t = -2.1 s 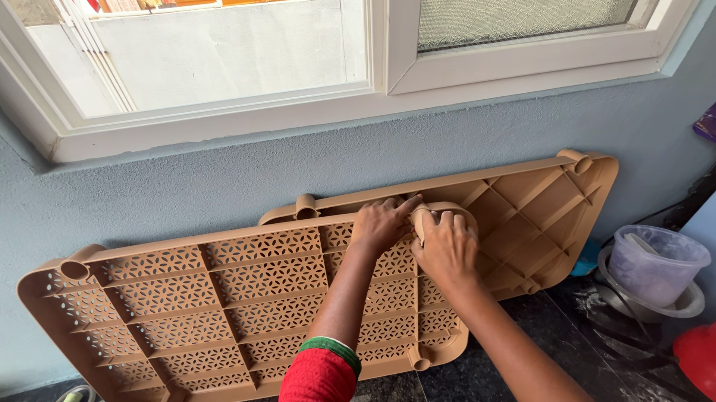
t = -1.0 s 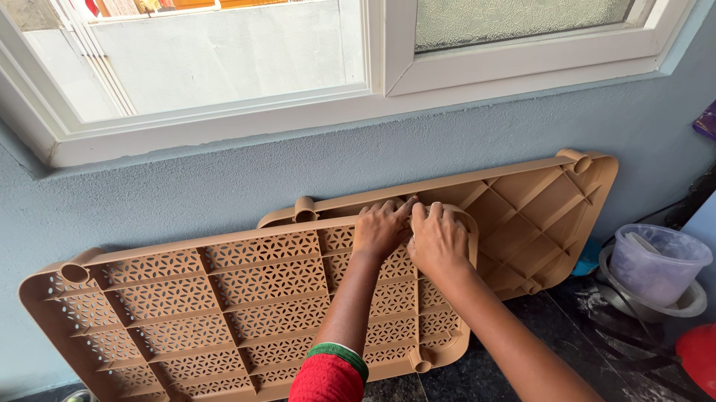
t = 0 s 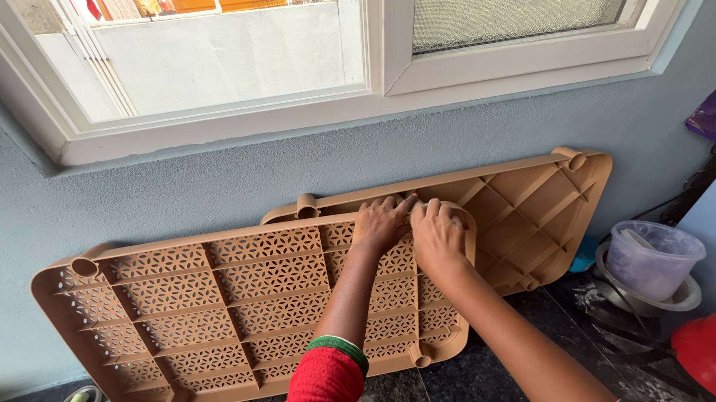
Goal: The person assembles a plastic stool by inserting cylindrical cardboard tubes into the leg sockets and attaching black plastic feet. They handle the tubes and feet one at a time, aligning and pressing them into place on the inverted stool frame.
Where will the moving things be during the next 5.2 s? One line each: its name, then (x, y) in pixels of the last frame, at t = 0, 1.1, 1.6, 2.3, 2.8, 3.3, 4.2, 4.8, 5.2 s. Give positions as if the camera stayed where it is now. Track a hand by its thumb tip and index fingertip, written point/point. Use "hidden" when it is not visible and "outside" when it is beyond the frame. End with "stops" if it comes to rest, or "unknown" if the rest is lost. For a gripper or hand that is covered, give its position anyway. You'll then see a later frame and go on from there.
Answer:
left hand: (413, 225)/(414, 192) (408, 222)/(415, 192) (406, 226)/(413, 194) (414, 227)/(414, 193) (406, 226)/(414, 192) (410, 230)/(412, 194) (407, 228)/(413, 192) (370, 219)/(380, 201) (371, 214)/(376, 197)
right hand: (424, 236)/(425, 206) (425, 230)/(429, 209) (408, 235)/(426, 210) (426, 234)/(428, 214) (410, 229)/(434, 219) (409, 224)/(432, 228) (402, 219)/(444, 208) (405, 221)/(439, 213) (398, 217)/(427, 210)

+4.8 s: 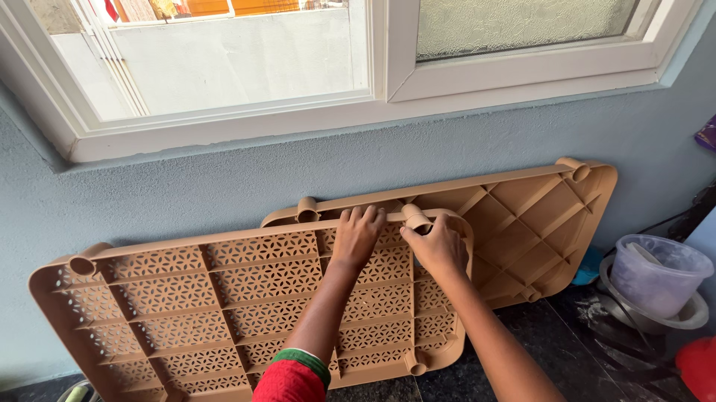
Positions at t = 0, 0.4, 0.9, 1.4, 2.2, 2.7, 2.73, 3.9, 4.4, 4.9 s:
left hand: (368, 227)/(379, 210) (369, 223)/(375, 206) (373, 226)/(380, 202) (377, 235)/(383, 204) (383, 245)/(369, 203) (373, 250)/(355, 204) (373, 250)/(354, 204) (349, 281)/(328, 224) (372, 292)/(349, 232) (439, 342)/(404, 275)
right hand: (403, 231)/(438, 223) (396, 227)/(426, 220) (404, 228)/(435, 209) (411, 237)/(440, 215) (397, 245)/(415, 208) (385, 249)/(405, 207) (384, 249)/(405, 207) (374, 279)/(401, 231) (398, 288)/(426, 237) (469, 339)/(490, 275)

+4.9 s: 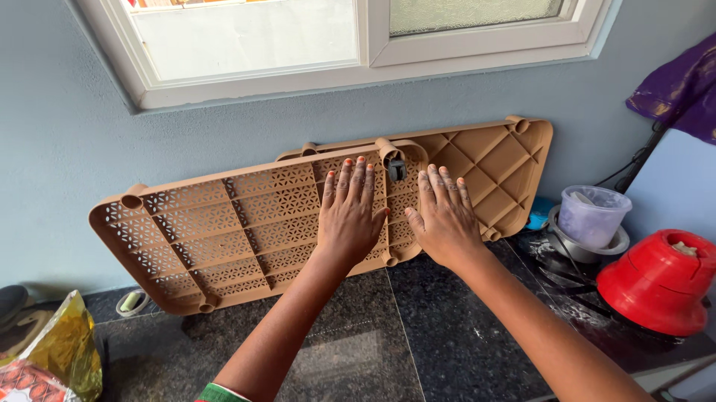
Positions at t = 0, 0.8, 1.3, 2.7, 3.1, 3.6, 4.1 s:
left hand: (387, 207)/(366, 165) (439, 264)/(409, 210) (474, 390)/(432, 318) outside unknown
right hand: (409, 210)/(426, 172) (447, 252)/(463, 203) (471, 353)/(488, 289) outside outside unknown

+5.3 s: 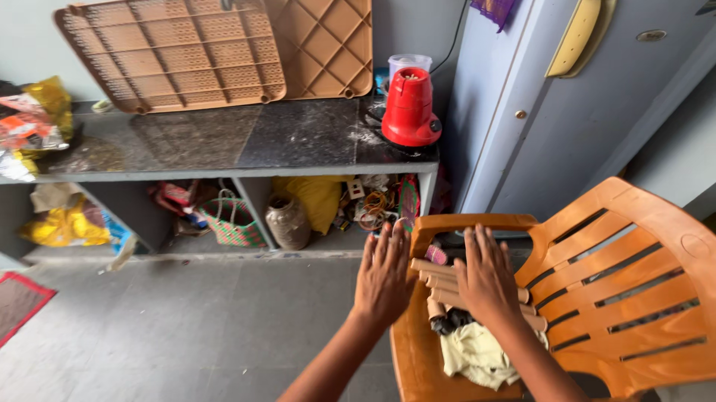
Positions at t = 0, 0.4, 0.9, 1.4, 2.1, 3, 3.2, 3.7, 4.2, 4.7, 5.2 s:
black caster wheel with tan socket: (439, 317) (439, 317) (439, 317) (431, 304) (418, 291) (423, 209) (423, 197) (390, 170) (304, 145) (227, 113) (198, 95)
left hand: (417, 276)/(403, 231) (442, 294)/(434, 260) (433, 324)/(430, 311) (430, 308)/(425, 311) (413, 281)/(405, 288) (409, 191)/(400, 195) (407, 179)/(396, 177) (374, 158)/(367, 150) (302, 133)/(299, 127) (229, 102)/(238, 105) (187, 88)/(196, 90)
right hand: (457, 261)/(472, 230) (460, 292)/(470, 267) (453, 325)/(442, 308) (433, 318)/(440, 305) (417, 304)/(421, 285) (415, 227)/(434, 195) (415, 216)/(436, 179) (386, 194)/(402, 149) (309, 169)/(323, 123) (248, 133)/(259, 85) (229, 122)/(246, 99)

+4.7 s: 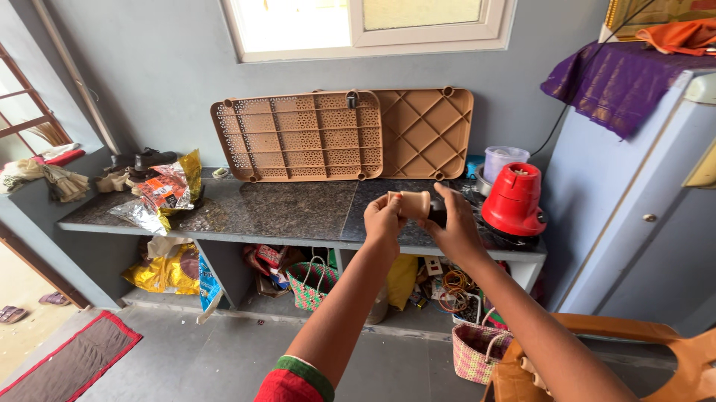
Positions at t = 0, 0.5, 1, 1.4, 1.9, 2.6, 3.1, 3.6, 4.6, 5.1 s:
black caster wheel with tan socket: (418, 207) (380, 188) (355, 156) (334, 147) (293, 136) (255, 133) (234, 120) (223, 116) (210, 117) (214, 108)
left hand: (397, 193)/(399, 194) (356, 177)/(358, 178) (332, 145)/(337, 148) (313, 138)/(317, 142) (275, 128)/(279, 131) (237, 127)/(242, 130) (216, 115)/(220, 118) (207, 112)/(210, 115) (198, 111)/(200, 114) (205, 97)/(210, 102)
right hand: (419, 221)/(439, 184) (388, 207)/(399, 188) (365, 171)/(371, 156) (343, 159)/(348, 144) (300, 147)/(308, 134) (259, 142)/(267, 130) (239, 127)/(246, 118) (226, 122)/(232, 112) (210, 123)/(219, 116) (212, 101)/(218, 100)

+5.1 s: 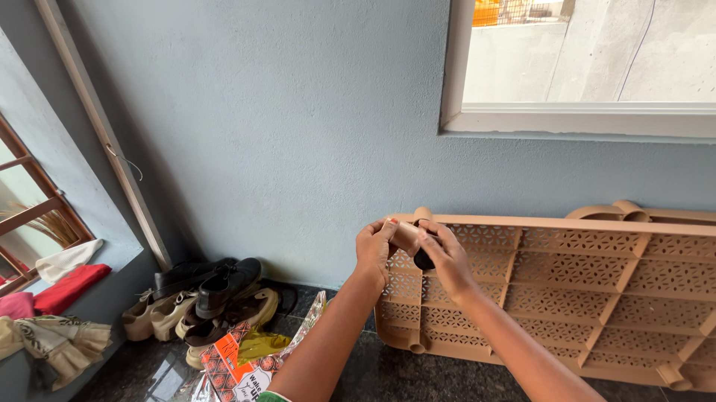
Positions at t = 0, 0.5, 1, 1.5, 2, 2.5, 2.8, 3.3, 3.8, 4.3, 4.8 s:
black caster wheel with tan socket: (412, 242) (424, 234) (434, 237) (428, 240) (424, 235) (425, 244) (426, 234) (427, 234) (425, 233) (421, 249) (426, 249)
left hand: (393, 218)/(392, 221) (409, 210)/(402, 210) (409, 239)/(420, 205) (415, 250)/(427, 208) (419, 244)/(431, 211) stops
right hand: (424, 238)/(420, 226) (406, 247)/(429, 222) (419, 251)/(443, 236) (416, 256)/(437, 232) (413, 252)/(438, 227) (414, 233)/(435, 252) (412, 240)/(439, 238) (411, 235)/(441, 241) (410, 237)/(440, 236) (431, 225)/(430, 242) (449, 243)/(435, 248)

